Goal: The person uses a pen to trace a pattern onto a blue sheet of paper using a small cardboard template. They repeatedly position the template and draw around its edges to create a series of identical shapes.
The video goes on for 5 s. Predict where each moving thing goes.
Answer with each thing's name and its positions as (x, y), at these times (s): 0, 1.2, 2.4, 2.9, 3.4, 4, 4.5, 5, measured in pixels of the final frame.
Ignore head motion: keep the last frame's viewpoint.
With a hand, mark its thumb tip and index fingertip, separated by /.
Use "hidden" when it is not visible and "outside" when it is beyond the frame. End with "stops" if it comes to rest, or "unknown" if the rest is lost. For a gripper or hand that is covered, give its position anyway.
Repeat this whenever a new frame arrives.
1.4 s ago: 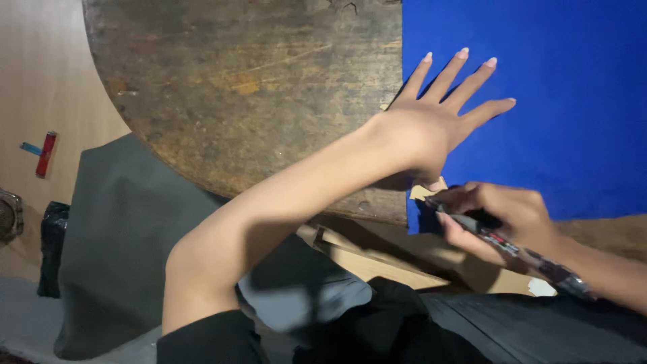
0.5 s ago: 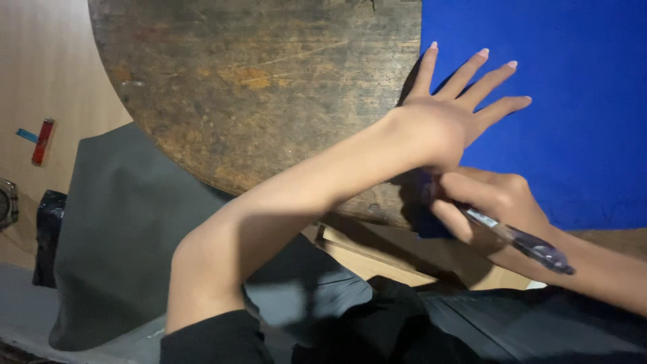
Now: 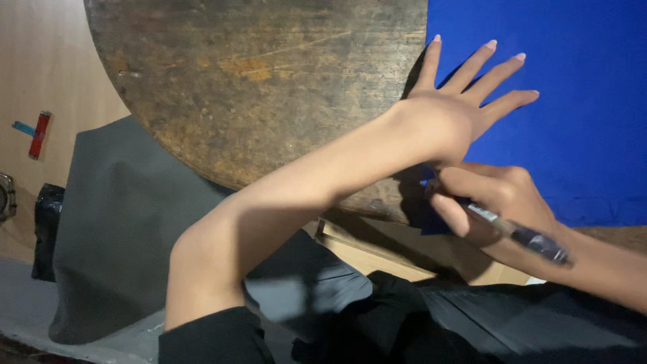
black and clear gel pen: (502, 224) (559, 220) (496, 256) (518, 248) (507, 245) (514, 247) (512, 246) (541, 254)
small tan cardboard template: hidden (441, 187) (430, 188) (456, 203) stops
left hand: (433, 132)/(534, 94) (432, 170)/(532, 95) (434, 174)/(492, 122) (443, 170)/(492, 124) (448, 200)/(496, 121) (464, 257)/(460, 223) (446, 231)/(450, 215) (444, 238)/(447, 217)
right hand: (438, 192)/(467, 210) (474, 196)/(478, 200) (463, 230)/(451, 225) (502, 239)/(474, 226) (491, 240)/(467, 230) (497, 244)/(471, 231) (490, 247)/(467, 231) (501, 244)/(484, 227)

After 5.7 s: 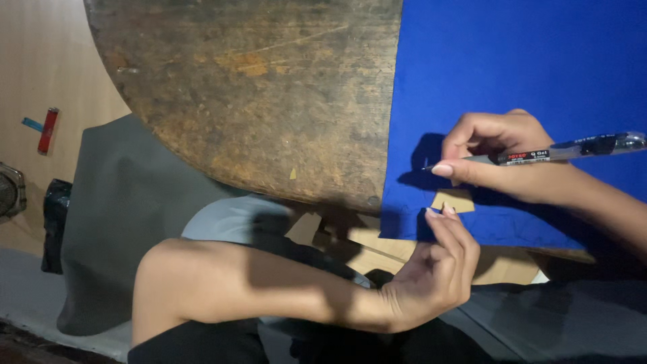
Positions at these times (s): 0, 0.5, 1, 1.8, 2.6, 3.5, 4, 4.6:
black and clear gel pen: (536, 156) (537, 163) (536, 165) (532, 168) (533, 169) (508, 171) (494, 171) (513, 160)
left hand: (438, 225)/(445, 209) (434, 225)/(448, 206) (435, 226)/(447, 206) (433, 223)/(447, 203) (441, 223)/(450, 204) (439, 230)/(440, 218) (439, 242)/(434, 222) (443, 229)/(444, 209)
right hand: (436, 172)/(450, 168) (434, 172)/(448, 172) (434, 172)/(448, 174) (435, 174)/(448, 176) (435, 176)/(448, 176) (420, 192)/(478, 186) (422, 199)/(471, 201) (427, 186)/(473, 199)

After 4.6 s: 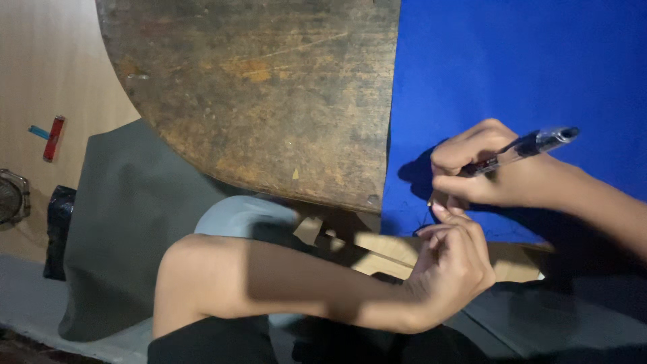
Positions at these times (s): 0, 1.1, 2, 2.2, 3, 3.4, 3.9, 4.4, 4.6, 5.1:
black and clear gel pen: (508, 157) (554, 168) (597, 198) (575, 218) (564, 207) (565, 210) (562, 208) (563, 211) stops
left hand: (443, 225)/(443, 206) (443, 216)/(452, 195) (407, 238)/(423, 227) (421, 196)/(423, 214) (428, 193)/(423, 196) (437, 192)/(419, 196) (415, 195)/(421, 205) (403, 214)/(406, 233) (407, 203)/(404, 224) (445, 176)/(444, 158)
right hand: (426, 183)/(471, 194) (459, 179)/(515, 183) (518, 206)/(499, 202) (480, 220)/(470, 206) (468, 205)/(459, 187) (469, 207)/(458, 193) stops

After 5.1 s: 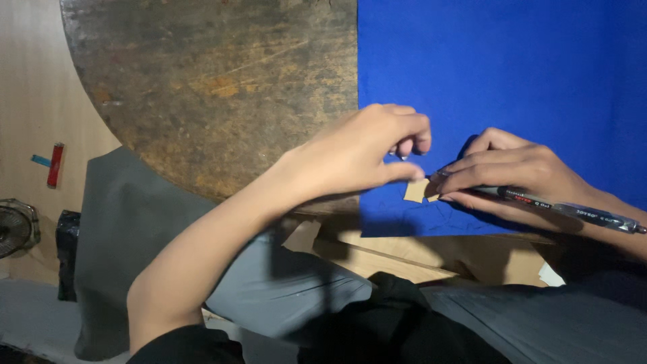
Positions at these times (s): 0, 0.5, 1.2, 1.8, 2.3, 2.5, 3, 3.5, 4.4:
black and clear gel pen: (540, 203) (539, 202) (541, 203) (526, 259) (533, 284) (503, 261) (506, 254) (488, 257) (499, 249)
left hand: (420, 175)/(417, 157) (421, 195)/(417, 154) (419, 195)/(415, 152) (415, 196)/(419, 146) (416, 189)/(419, 144) (416, 189)/(420, 142) (418, 191)/(422, 143) (409, 174)/(427, 141) (419, 178)/(435, 142)
right hand: (450, 206)/(435, 195) (449, 209)/(434, 196) (449, 206)/(434, 194) (446, 238)/(469, 243) (452, 241)/(503, 256) (435, 247)/(472, 241) (437, 242)/(448, 235) (428, 219)/(440, 225) (417, 217)/(442, 229)

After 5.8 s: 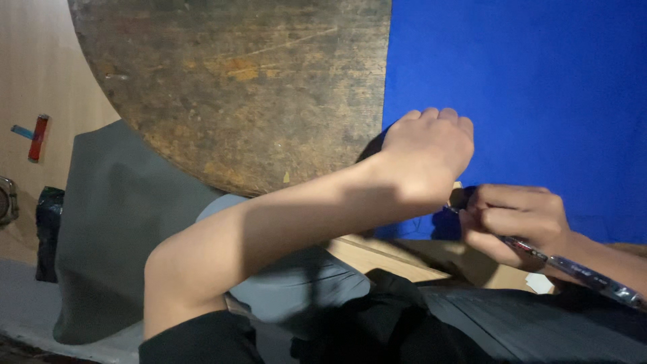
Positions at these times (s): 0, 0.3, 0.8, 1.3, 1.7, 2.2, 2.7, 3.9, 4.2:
black and clear gel pen: (544, 257) (539, 259) (542, 257) (548, 252) (548, 255) (547, 265) (555, 261) (577, 223) (576, 222)
left hand: (434, 186)/(456, 139) (436, 176)/(459, 139) (441, 178)/(459, 140) (438, 176)/(458, 140) (448, 155)/(458, 138) (457, 192)/(461, 138) (447, 167)/(461, 139) (425, 189)/(449, 145) (421, 168)/(507, 110)
right hand: (460, 217)/(491, 230) (460, 226)/(494, 231) (459, 224)/(483, 232) (462, 211)/(489, 231) (462, 215)/(485, 230) (467, 216)/(503, 235) (477, 205)/(500, 230) (489, 189)/(526, 215) (489, 185)/(520, 211)

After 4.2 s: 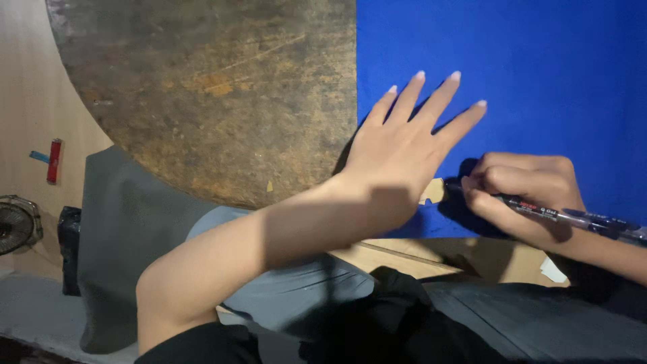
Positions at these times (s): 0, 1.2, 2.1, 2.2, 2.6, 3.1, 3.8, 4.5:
black and clear gel pen: (550, 214) (558, 224) (535, 269) (537, 267) (537, 229) (506, 144) (518, 160) (487, 165)
left hand: (401, 167)/(479, 103) (406, 170)/(475, 109) (437, 242)/(435, 210) (429, 238)/(435, 206) (432, 228)/(437, 201) (428, 210)/(435, 199) (432, 209)/(428, 207) (436, 225)/(430, 220)
right hand: (462, 182)/(495, 206) (472, 190)/(505, 215) (467, 262)/(478, 216) (465, 258)/(480, 214) (498, 240)/(455, 183) (414, 168)/(467, 175) (419, 182)/(466, 189) (398, 187)/(449, 199)

